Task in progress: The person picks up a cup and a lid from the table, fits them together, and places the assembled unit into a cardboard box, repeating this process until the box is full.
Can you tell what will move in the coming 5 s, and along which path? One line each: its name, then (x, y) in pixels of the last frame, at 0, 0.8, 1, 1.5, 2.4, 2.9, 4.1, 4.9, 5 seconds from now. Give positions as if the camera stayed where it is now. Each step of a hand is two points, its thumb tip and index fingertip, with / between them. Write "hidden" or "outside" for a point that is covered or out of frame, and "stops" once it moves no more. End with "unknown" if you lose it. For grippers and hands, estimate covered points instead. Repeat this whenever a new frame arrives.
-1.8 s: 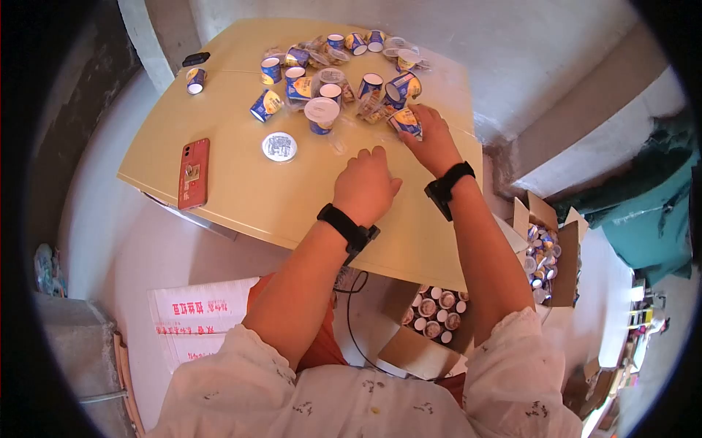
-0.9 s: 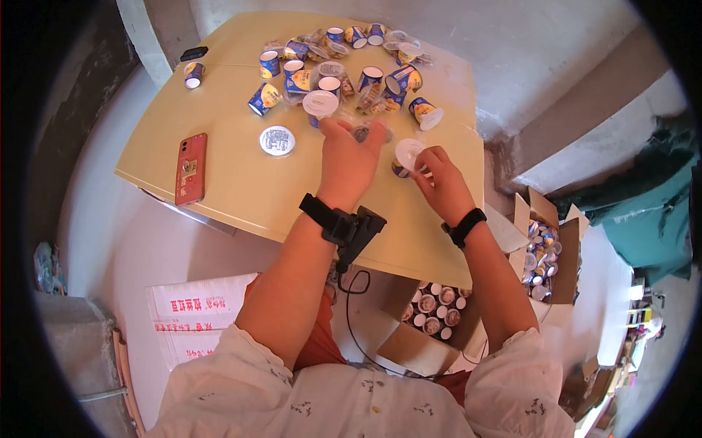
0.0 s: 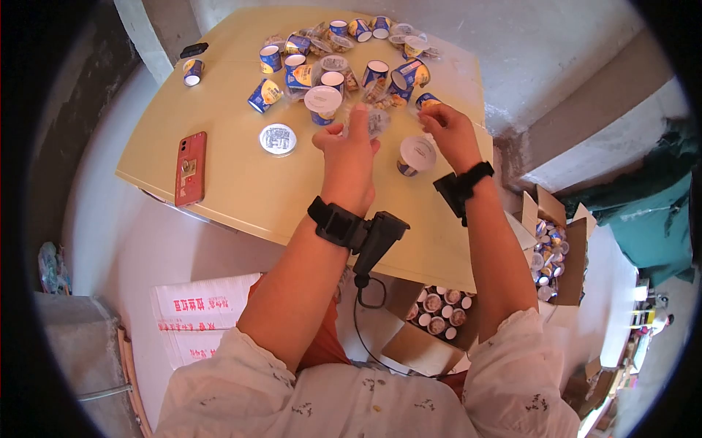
blue and yellow sealed cup: (415, 157) (412, 157) (412, 171) (436, 210) (445, 217) (444, 221) (466, 231) (530, 315) (533, 317)
clear dome lid with cereal: (373, 120) (390, 134) (401, 147) (433, 181) (447, 202) (447, 207) (475, 221) (543, 319) (545, 321)
left hand: (358, 105)/(346, 126) (383, 117)/(387, 126) (390, 124)/(399, 134) (434, 163)/(432, 176) (448, 220)/(440, 173) (445, 226)/(451, 187) (476, 245)/(463, 208) (534, 334)/(529, 307) (535, 336)/(533, 309)
right hand: (422, 117)/(422, 117) (418, 150)/(418, 145) (418, 162)/(419, 159) (450, 209)/(447, 200) (463, 212)/(457, 198) (457, 215)/(454, 199) (492, 232)/(488, 222) (550, 319)/(547, 309) (552, 321)/(548, 310)

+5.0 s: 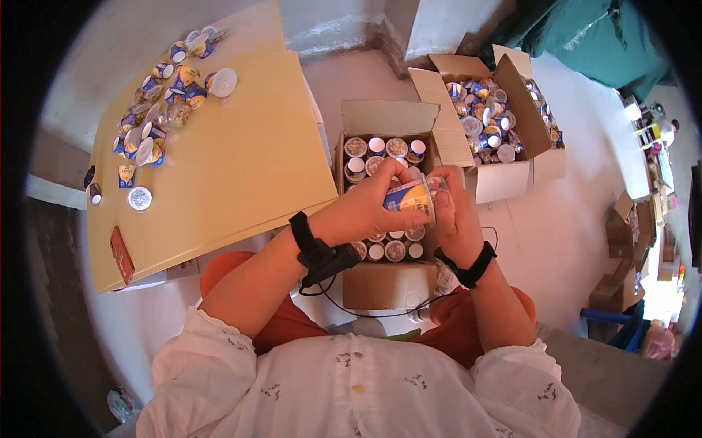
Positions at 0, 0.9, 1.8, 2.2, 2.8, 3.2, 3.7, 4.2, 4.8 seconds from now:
blue and yellow sealed cup: (408, 198) (422, 207) (416, 199) (410, 193) (409, 194) (422, 191) (416, 188) (416, 174) (420, 169)
clear dome lid with cereal: (435, 194) (446, 205) (443, 198) (435, 195) (434, 197) (434, 191) (421, 184) (417, 172) (421, 166)
left hand: (424, 223)/(409, 186) (438, 222)/(425, 204) (424, 197)/(423, 187) (424, 209)/(410, 186) (414, 201)/(413, 185) (407, 188)/(399, 181) (368, 134)/(380, 134) (355, 134)/(365, 135) (357, 137)/(367, 138)
right hand: (440, 189)/(436, 176) (452, 199)/(442, 192) (441, 202)/(447, 181) (431, 208)/(433, 190) (431, 202)/(421, 195) (422, 202)/(437, 185) (408, 183)/(429, 183) (407, 171)/(431, 175) (421, 167)/(422, 174)

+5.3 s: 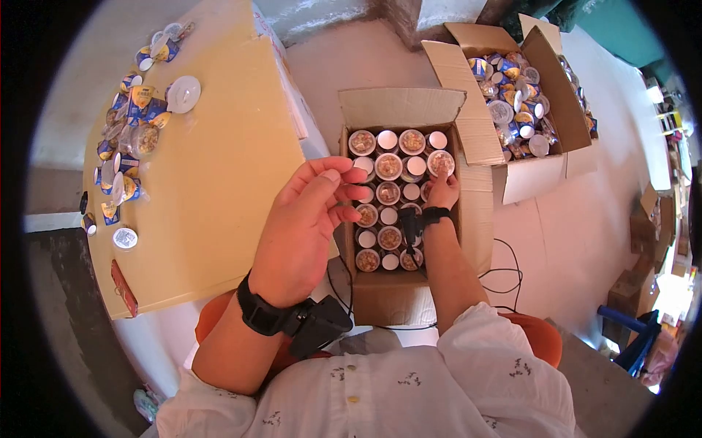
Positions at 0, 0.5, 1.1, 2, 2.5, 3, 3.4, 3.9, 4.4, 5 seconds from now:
blue and yellow sealed cup: (182, 94) (182, 94) (182, 94) (182, 94) (182, 94) (179, 94) (171, 127) (183, 172) (202, 163) (247, 150)
blue and yellow sealed cup: (139, 100) (139, 100) (139, 100) (139, 100) (139, 100) (140, 98) (144, 105) (156, 139) (150, 138) (198, 152)
blue and yellow sealed cup: hidden hidden hidden (123, 130) (123, 130) (129, 118) (128, 129) (134, 166) (134, 172) (134, 180)
blue and yellow sealed cup: hidden hidden hidden (138, 127) (138, 127) (141, 123) (146, 135) (154, 153) (165, 175) (165, 166)
bunch of clear cereal lids: (144, 138) (144, 138) (144, 138) (144, 138) (144, 138) (139, 145) (136, 164) (139, 214) (114, 244) (86, 288)
right hand: (441, 163)/(440, 171) (446, 171)/(441, 174) (447, 175)/(440, 175) (220, 76)/(230, 37) (109, 93)/(129, 74) (169, 104)/(181, 79) (167, 141)/(175, 112) (178, 191)/(183, 155) (195, 181)/(204, 138) (236, 165)/(253, 123)

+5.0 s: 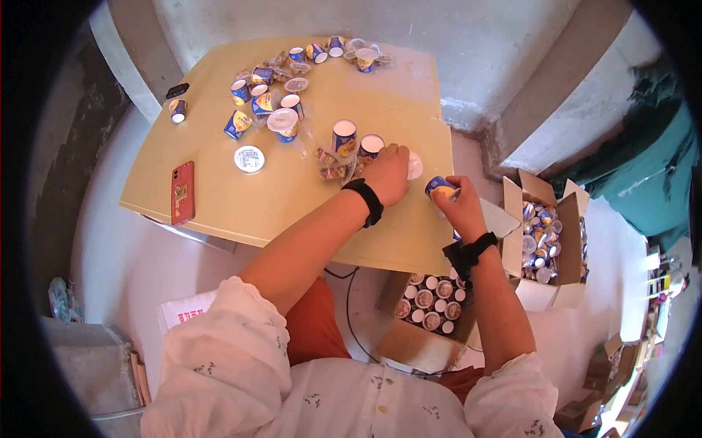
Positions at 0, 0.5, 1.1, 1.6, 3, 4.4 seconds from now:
blue and yellow sealed cup: (442, 191) (405, 205) (399, 204) (400, 208) stops
clear dome lid with cereal: (353, 168) (353, 168) (353, 168) (353, 168) (353, 168) (401, 203)
left hand: (405, 180)/(401, 157) (361, 180)/(348, 165) (366, 176)/(360, 165) (370, 196)/(360, 184) (385, 201)/(378, 191) (388, 183)/(386, 188)
right hand: (436, 194)/(451, 180) (391, 215)/(405, 188) (385, 221)/(402, 182) (392, 226)/(414, 191) (389, 224)/(408, 196) (391, 225)/(413, 187)

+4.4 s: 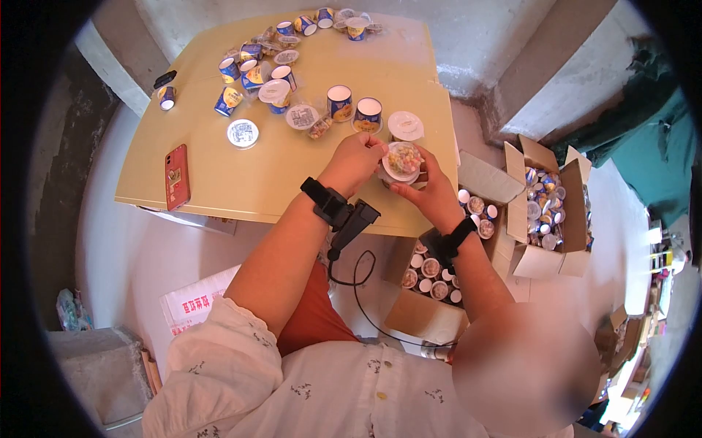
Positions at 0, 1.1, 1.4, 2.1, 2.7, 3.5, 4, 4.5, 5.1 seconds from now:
blue and yellow sealed cup: (399, 173) (399, 176) (399, 176) (489, 207) (524, 237) (527, 229) (531, 228) (531, 233) (531, 238)
clear dome lid with cereal: (404, 159) (402, 163) (401, 164) (499, 204) (532, 240) (531, 248) (534, 248) (533, 253) (539, 245)
left hand: (388, 144)/(386, 149) (386, 154)/(392, 153) (383, 153)/(391, 153) (476, 181)/(488, 183) (521, 218)/(522, 213) (531, 261)/(532, 216) (533, 262)/(526, 218) (530, 268)/(527, 221) (538, 245)/(527, 229)
right hand: (394, 188)/(414, 148) (393, 190)/(411, 154) (394, 189)/(411, 154) (482, 225)/(510, 185) (538, 247)/(534, 222) (542, 246)/(534, 224) (547, 243)/(534, 226) (545, 247)/(535, 228) (620, 281)/(608, 259)

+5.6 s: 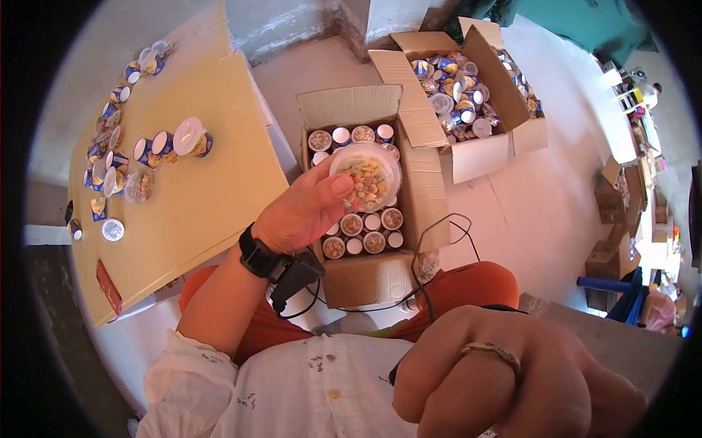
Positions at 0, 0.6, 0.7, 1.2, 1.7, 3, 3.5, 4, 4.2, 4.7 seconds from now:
blue and yellow sealed cup: (364, 173) (364, 168) (363, 168) (360, 150) (345, 132) (338, 185) (326, 186) hidden hidden hidden
clear dome lid with cereal: (363, 183) (364, 177) (365, 178) (368, 177) (351, 153) (337, 181) (326, 183) hidden hidden hidden
left hand: (349, 174)/(377, 154) (349, 171)/(372, 149) (350, 175)/(370, 148) (360, 196)/(362, 140) (342, 170)/(344, 126) (203, 117)/(222, 106) (199, 137)/(217, 128) (196, 140)/(213, 131) (187, 142)/(202, 133) (141, 155)/(152, 145)
right hand: (557, 350)/(525, 343) (529, 387)/(517, 377) (488, 287)/(466, 266) (390, 153)/(377, 137) (364, 160)/(363, 120) (340, 177)/(339, 179) (327, 177)/(333, 182) (331, 181)/(339, 179) (333, 181)/(340, 176) (349, 172)/(350, 168)

